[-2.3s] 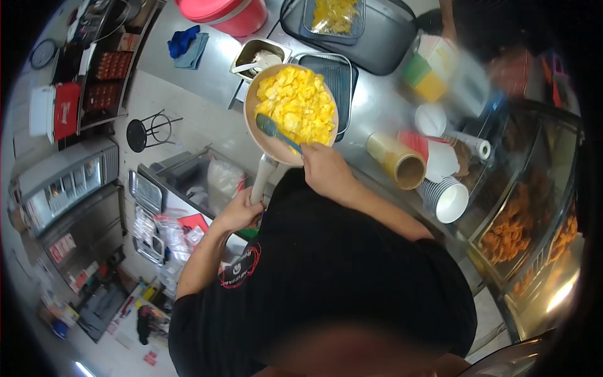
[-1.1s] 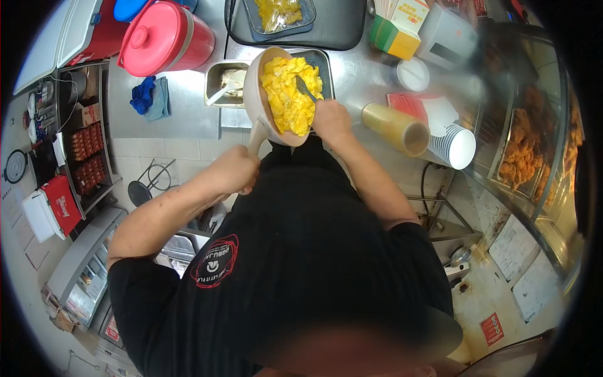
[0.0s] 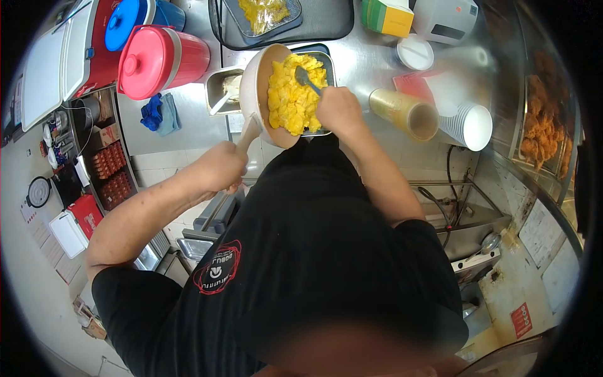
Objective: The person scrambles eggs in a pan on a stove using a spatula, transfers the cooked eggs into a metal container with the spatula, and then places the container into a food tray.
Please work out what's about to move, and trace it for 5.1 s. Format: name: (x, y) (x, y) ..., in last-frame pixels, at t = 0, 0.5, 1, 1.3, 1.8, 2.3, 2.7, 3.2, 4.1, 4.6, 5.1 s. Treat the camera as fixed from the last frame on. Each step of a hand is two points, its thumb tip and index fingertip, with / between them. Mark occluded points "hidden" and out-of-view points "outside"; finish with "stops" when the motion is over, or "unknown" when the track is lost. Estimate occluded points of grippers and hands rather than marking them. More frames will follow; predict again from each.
pale pink frying pan: (273, 96) (273, 96) (266, 103) (259, 106) (248, 118) (242, 124) (245, 125) (264, 111) (247, 110) (239, 116) (229, 125)
blue silicone spatula: (307, 80) (305, 78) (319, 79) (319, 76) (308, 106) (312, 75) (311, 89) (285, 103) (326, 103) (277, 130) (310, 117)
left hand: (248, 156)/(245, 164) (242, 158)/(238, 165) (224, 170)/(223, 173) (217, 174)/(216, 182) (201, 199)/(207, 193) (189, 211)/(196, 204) (191, 211)/(200, 203) (208, 190)/(215, 183) (192, 188)/(199, 183) (187, 192)/(195, 188) (178, 203)/(184, 198)
right hand: (324, 99)/(325, 101) (321, 96)/(321, 96) (339, 98)/(339, 98) (337, 96)/(337, 97) (327, 126)/(327, 125) (331, 101)/(331, 97) (331, 117)/(330, 114) (300, 131)/(302, 126) (337, 131)/(337, 128) (306, 153)/(306, 147) (321, 146)/(323, 141)

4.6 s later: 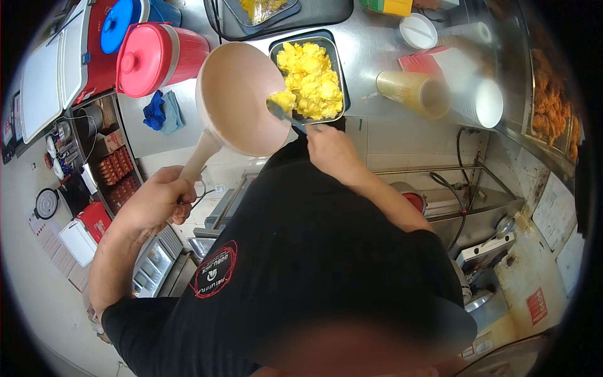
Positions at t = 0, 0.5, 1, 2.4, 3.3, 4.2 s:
pale pink frying pan: (244, 99) (237, 103) (213, 111) (462, 178) (514, 234) (509, 272)
blue silicone spatula: (285, 115) (319, 100) (310, 116) (476, 241) (480, 277) (477, 259)
left hand: (193, 183)/(201, 178) (183, 196)/(190, 190) (163, 232)/(173, 224) (386, 304)/(394, 290) (503, 230)/(504, 228) (515, 253)/(515, 252)
right hand: (317, 137)/(317, 130) (332, 130)/(334, 124) (324, 139)/(327, 131) (476, 269)/(483, 264) (475, 284)/(472, 284) (475, 264)/(471, 264)

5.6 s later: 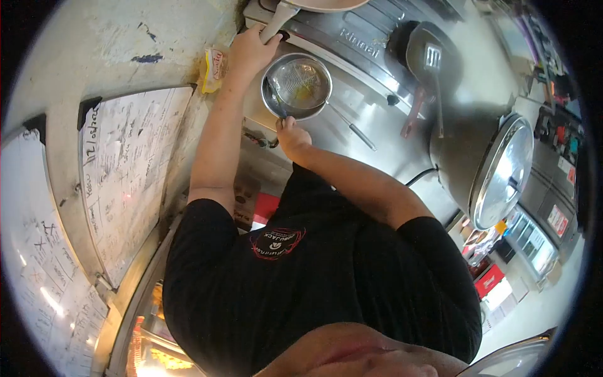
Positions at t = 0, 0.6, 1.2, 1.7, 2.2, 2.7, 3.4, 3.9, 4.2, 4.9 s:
pale pink frying pan: (318, 4) outside outside hidden hidden hidden hidden hidden hidden hidden
blue silicone spatula: (276, 102) (301, 132) hidden hidden hidden hidden hidden hidden hidden hidden
small steel tub with white spoon: (403, 307) (403, 307) (403, 307) (403, 307) (403, 307) (403, 309) (418, 306) stops
left hand: (280, 36)/(267, 33) (276, 34)/(263, 27) (449, 243)/(452, 241) (463, 273)/(464, 271) (444, 306)/(444, 305) (409, 306)/(409, 302) (426, 298)/(424, 296) (387, 326)/(387, 326) (380, 324)/(382, 323) (380, 324)/(380, 320)
right hand: (285, 140)/(283, 122) (388, 201)/(392, 196) (377, 259)/(366, 255) (385, 272)/(379, 268) (397, 302)/(392, 301) (362, 318)/(358, 311) (357, 319)/(354, 311) (355, 320)/(351, 312) (358, 325)/(352, 318) (372, 338)/(361, 336)

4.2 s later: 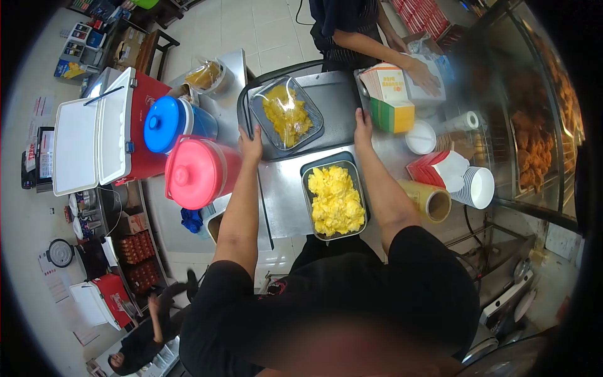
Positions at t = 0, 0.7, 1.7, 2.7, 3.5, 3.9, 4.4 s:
scrambled eggs: (335, 200) (335, 200) (335, 200) (335, 200) (335, 200) (334, 201) (319, 188)
rectangular metal container: (334, 200) (334, 200) (334, 200) (334, 200) (334, 200) (334, 199) (319, 187)
dark teal plastic tray: (329, 156) (329, 156) (329, 156) (315, 163) (314, 164) (310, 170) (291, 162)
black mesh food cover: (303, 110) (311, 111) (298, 119) (354, 209) (380, 234) (396, 228) (446, 277)
left hand: (258, 126)/(238, 126) (259, 127)/(253, 128) (308, 216)/(309, 213) (311, 215)/(310, 210) (314, 213)/(312, 208) (309, 216)/(306, 214) (294, 198)/(287, 196)
right hand: (358, 109)/(364, 110) (349, 113)/(381, 105) (434, 114)/(414, 110) (536, 251)/(529, 220) (537, 276)/(533, 255) (539, 269)/(531, 257) (544, 288)/(535, 275)

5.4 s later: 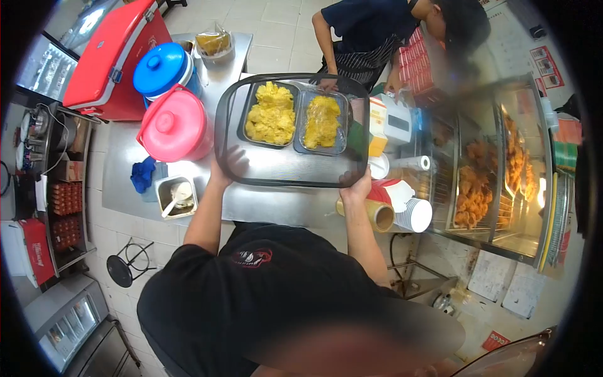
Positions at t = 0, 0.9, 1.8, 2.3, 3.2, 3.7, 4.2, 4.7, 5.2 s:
black mesh food cover: (292, 130) (293, 114) (302, 109) (298, 108) stops
left hand: (218, 143)/(236, 144) (219, 117)/(225, 117) (243, 105)/(240, 106) (241, 109)/(233, 106) (246, 115)/(233, 107) (247, 117)/(233, 107) (253, 125)/(237, 110) (257, 126)/(238, 110) (256, 179)/(252, 172)
right hand: (370, 164)/(362, 174) (340, 148)/(331, 146) (340, 131)/(347, 136) (331, 134)/(341, 134) (324, 134)/(342, 134) (326, 133)/(343, 132) (328, 135)/(342, 136) (316, 137)/(340, 130) (294, 130)/(314, 111)

